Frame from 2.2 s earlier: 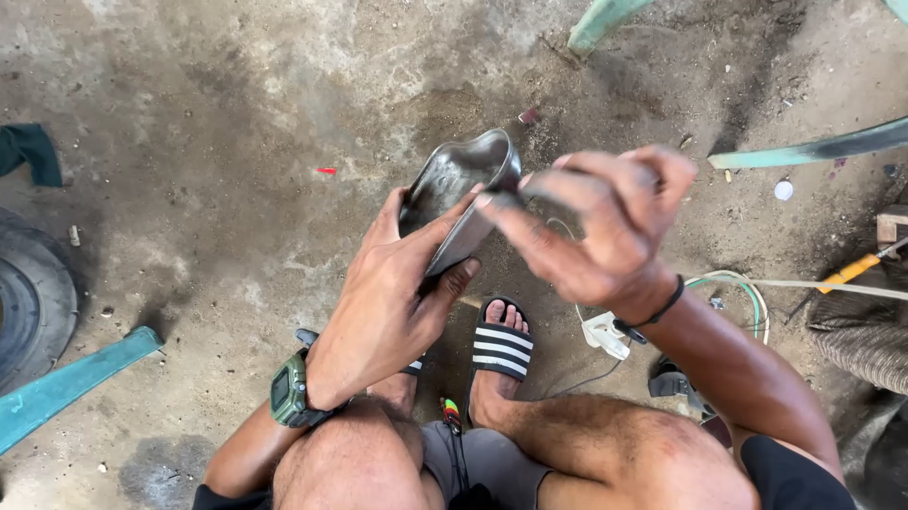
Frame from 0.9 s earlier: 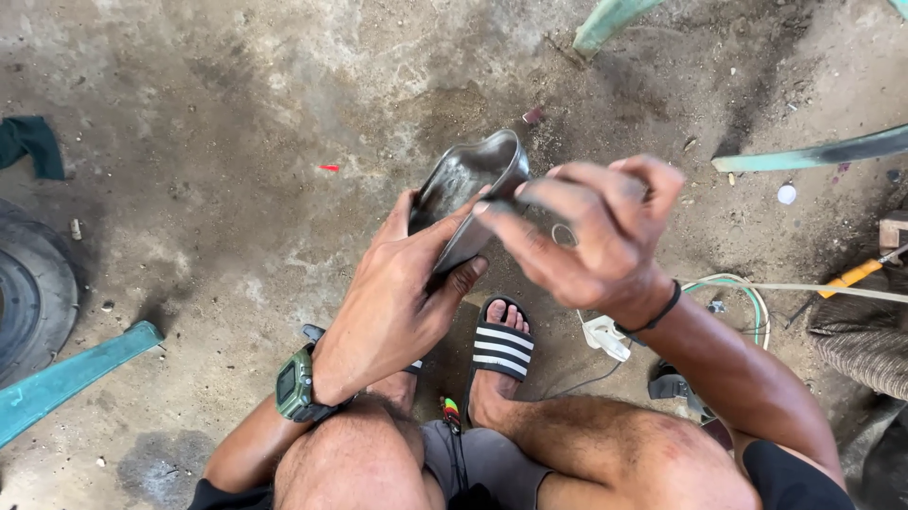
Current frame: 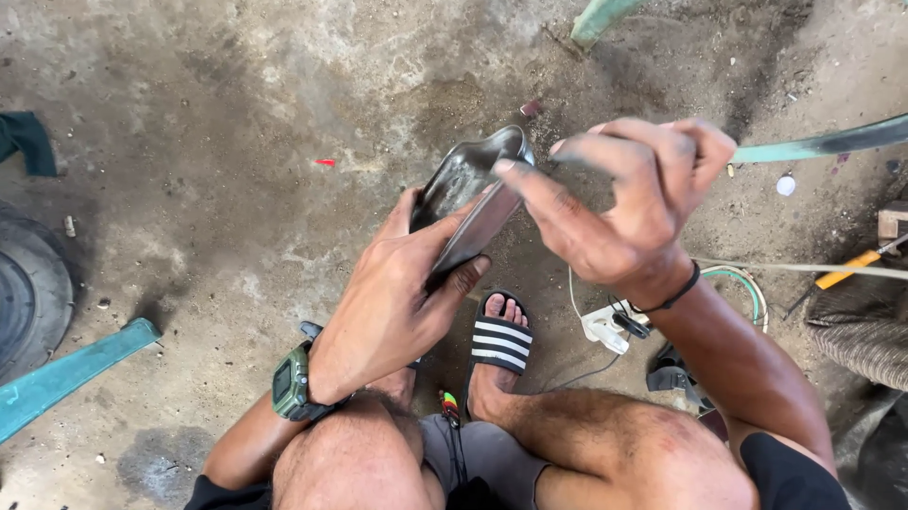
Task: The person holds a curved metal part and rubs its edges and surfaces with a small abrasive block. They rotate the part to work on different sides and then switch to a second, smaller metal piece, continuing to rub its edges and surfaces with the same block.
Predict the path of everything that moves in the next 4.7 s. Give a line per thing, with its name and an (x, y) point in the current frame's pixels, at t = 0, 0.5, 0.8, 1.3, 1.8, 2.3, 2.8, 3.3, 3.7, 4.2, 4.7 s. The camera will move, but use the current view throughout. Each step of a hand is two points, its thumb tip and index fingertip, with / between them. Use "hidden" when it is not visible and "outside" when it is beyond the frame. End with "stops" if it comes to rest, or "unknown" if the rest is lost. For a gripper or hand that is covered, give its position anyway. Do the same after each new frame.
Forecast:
curved shiny metal cover: (471, 198) (483, 212) (477, 204) (470, 198) (468, 198) (468, 198) (468, 200) (471, 201) (508, 220) (489, 206) (469, 192)
small dark piece of sandpaper: (521, 167) (552, 175) (525, 193) (519, 191) (524, 182) (512, 196) (517, 191) (538, 171) (582, 136) (531, 172) (497, 161)
left hand: (479, 265)/(495, 190) (485, 274)/(526, 193) (482, 273)/(504, 198) (478, 265)/(495, 185) (477, 267)/(492, 182) (478, 266)/(492, 188) (465, 272)/(497, 190) (479, 268)/(493, 189) (511, 274)/(513, 260) (501, 262)/(508, 223) (478, 267)/(483, 218)
right hand: (516, 174)/(498, 167) (565, 204)/(549, 165) (520, 208)/(508, 194) (519, 214)/(504, 183) (518, 188)/(514, 179) (491, 201)/(505, 187) (510, 192)/(514, 180) (538, 192)/(515, 163) (586, 143)/(568, 127) (525, 190)/(513, 173) (498, 228)/(481, 152)

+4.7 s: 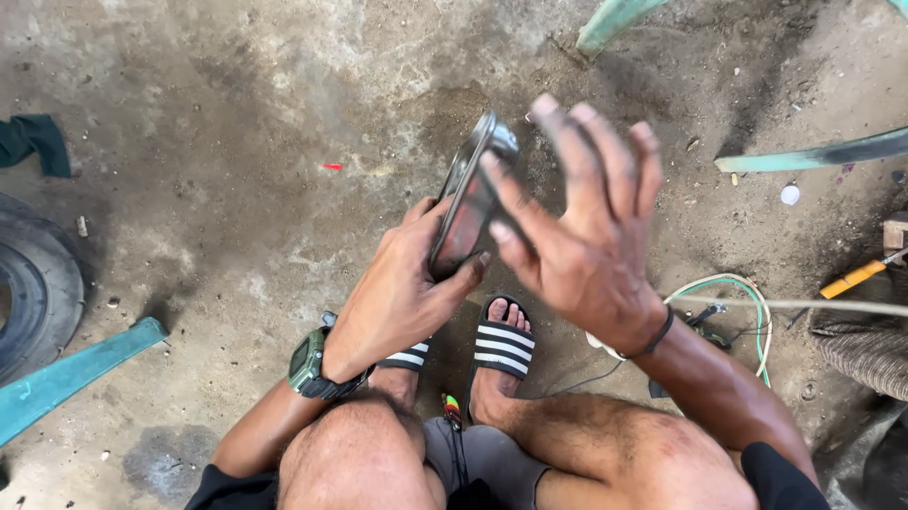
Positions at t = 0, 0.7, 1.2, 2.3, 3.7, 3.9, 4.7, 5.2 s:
curved shiny metal cover: (470, 194) (463, 179) (465, 172) (491, 191) stops
small dark piece of sandpaper: (497, 164) (488, 143) (469, 181) (513, 193) (523, 198) (520, 212) stops
left hand: (479, 268)/(484, 220) (477, 245)/(482, 184) (467, 249)/(478, 202) (495, 264)/(512, 182) (488, 274)/(514, 192) (489, 272)/(515, 196) (487, 273)/(514, 193) (485, 274)/(512, 189)
right hand: (497, 230)/(481, 155) (473, 211)/(474, 123) (484, 193)/(467, 161) (531, 159)/(526, 111) (514, 181)/(527, 132) (523, 185)/(538, 122) (528, 192)/(548, 129) (519, 197)/(548, 120)

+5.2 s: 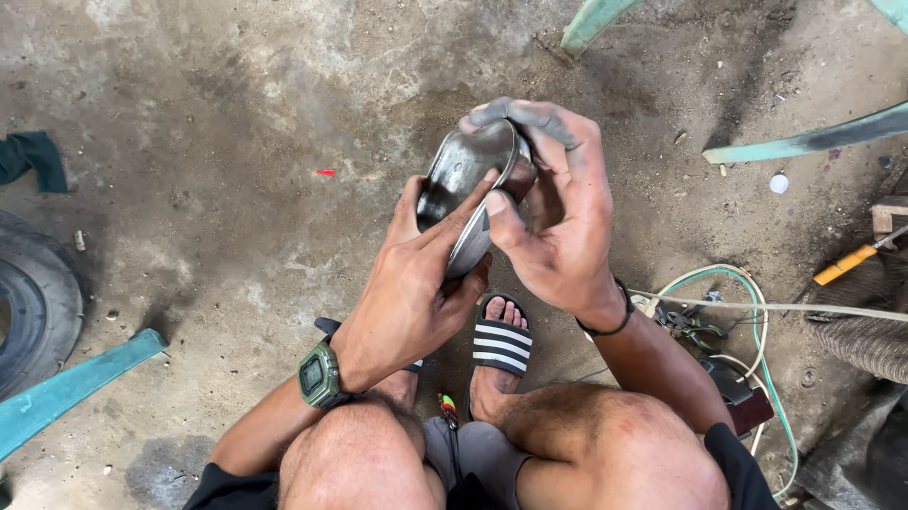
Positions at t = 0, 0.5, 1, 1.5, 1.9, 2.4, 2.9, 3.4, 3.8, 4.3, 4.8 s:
curved shiny metal cover: (468, 190) (470, 189) (471, 187) (475, 192) (480, 197) (487, 202) (488, 202) (485, 202) (491, 209) stops
small dark piece of sandpaper: (497, 205) (500, 203) (501, 201) (509, 203) (528, 191) (548, 196) (551, 197) (539, 202) (555, 221) (538, 223) (545, 226)
left hand: (471, 271)/(492, 185) (470, 273)/(493, 185) (467, 270)/(494, 184) (471, 266)/(499, 196) (475, 268)/(507, 200) (479, 263)/(517, 212) (489, 266)/(516, 213) (497, 261)/(515, 215) (503, 270)/(520, 224) (494, 261)/(517, 224) (491, 258)/(520, 231)
right hand: (495, 190)/(519, 114) (496, 189)/(530, 107) (502, 187)/(526, 121) (515, 174)/(532, 141) (537, 155)/(565, 143) (556, 160)/(581, 152) (563, 160)/(584, 155) (550, 173)/(572, 159) (565, 187)/(588, 167) (556, 181)/(582, 165) (556, 187)/(585, 179)

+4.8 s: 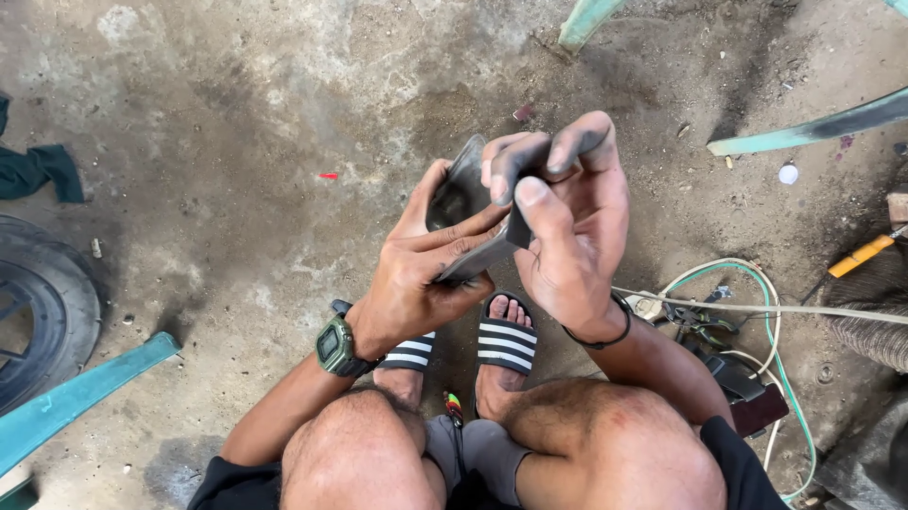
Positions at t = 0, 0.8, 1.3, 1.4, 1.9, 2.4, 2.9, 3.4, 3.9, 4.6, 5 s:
curved shiny metal cover: (472, 211) (482, 211) (481, 212) (482, 211) (478, 203) (483, 206) (486, 205) (480, 208) (479, 207) (488, 210) (494, 213)
small dark piece of sandpaper: (519, 222) (515, 241) (521, 234) (528, 220) (528, 199) (528, 177) (530, 177) (517, 200) (502, 234) (529, 243) (523, 242)
left hand: (482, 257)/(507, 229) (486, 261)/(511, 239) (478, 260)/(514, 236) (481, 261)/(513, 237) (477, 268)/(496, 213) (479, 257)/(512, 216) (482, 258)/(515, 222) (484, 255)/(508, 223) (481, 257)/(508, 231) (491, 259)/(519, 228) (503, 259)/(511, 246)
right hand: (527, 184)/(558, 175) (527, 203)/(553, 182) (529, 196)/(551, 177) (530, 182)/(556, 170) (505, 197)/(528, 167) (534, 144)/(554, 144) (536, 146)/(558, 147) (529, 160)/(536, 145) (515, 207)/(479, 162) (540, 212)/(483, 178) (548, 201)/(511, 204)

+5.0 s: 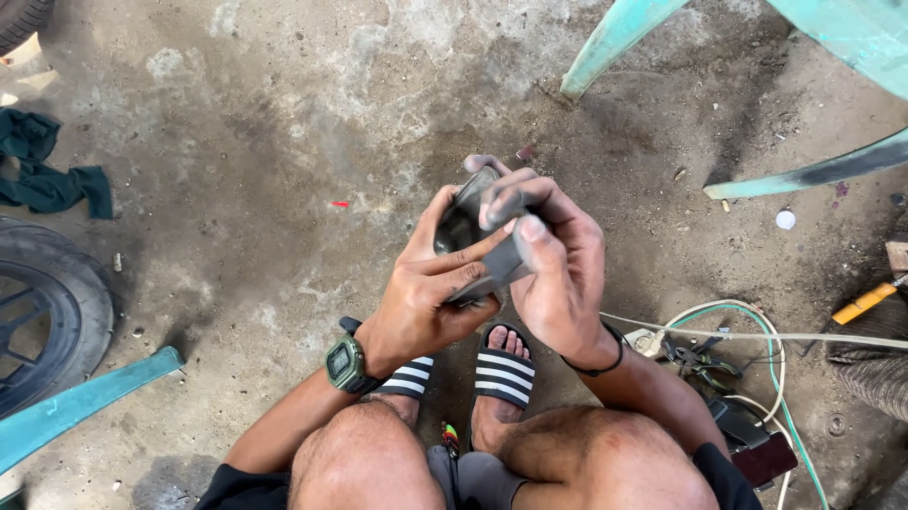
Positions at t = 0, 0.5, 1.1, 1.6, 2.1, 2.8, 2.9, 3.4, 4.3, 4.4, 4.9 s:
curved shiny metal cover: (485, 234) (471, 234) (446, 232) (426, 233) (414, 246) (414, 240) (414, 242) (406, 243) (403, 246) (410, 245) (418, 240)
small dark piece of sandpaper: (506, 256) (504, 263) (462, 257) (438, 259) (411, 291) (427, 275) (441, 252) (440, 247) (418, 238) (436, 217) (444, 245)
left hand: (496, 280)/(503, 268) (488, 285)/(502, 251) (474, 286)/(487, 254) (460, 286)/(471, 260) (446, 298)/(456, 271) (452, 296)/(458, 255) (449, 299)/(456, 251) (446, 297)/(454, 252) (444, 292)/(445, 255) (445, 293)/(449, 256) (454, 291)/(468, 253)
right hand: (527, 219)/(497, 223) (502, 259)/(463, 195) (473, 227)/(439, 206) (446, 235)/(413, 206) (419, 275)/(391, 215) (441, 255)/(401, 209) (449, 230)/(411, 222) (442, 241)/(405, 212) (431, 220)/(406, 218) (443, 210)/(418, 204) (451, 228)/(428, 195)

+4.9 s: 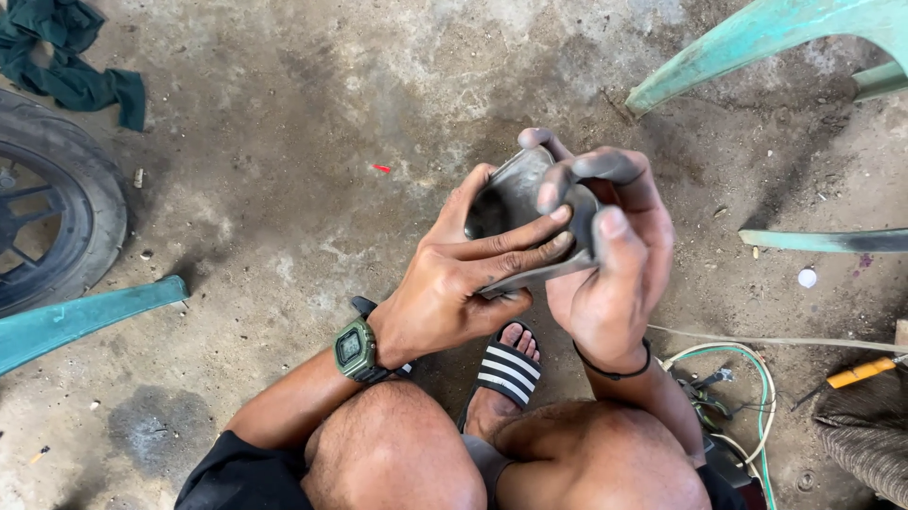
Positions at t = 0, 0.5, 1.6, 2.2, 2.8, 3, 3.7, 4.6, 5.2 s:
small dark piece of sandpaper: (589, 231) (623, 193) (604, 161) (573, 227) (597, 226) (599, 166) (601, 176) (608, 178) (571, 245)
left hand: (529, 280)/(564, 244) (531, 280)/(566, 242) (528, 272)/(557, 230) stops
right hand: (610, 215)/(580, 176) (632, 196)/(613, 174) (616, 187)/(595, 130) (589, 202)/(591, 129) (607, 202)/(598, 136) (615, 174)/(610, 143) (619, 192)/(607, 140) (617, 193)/(603, 149) (593, 227)/(591, 150)

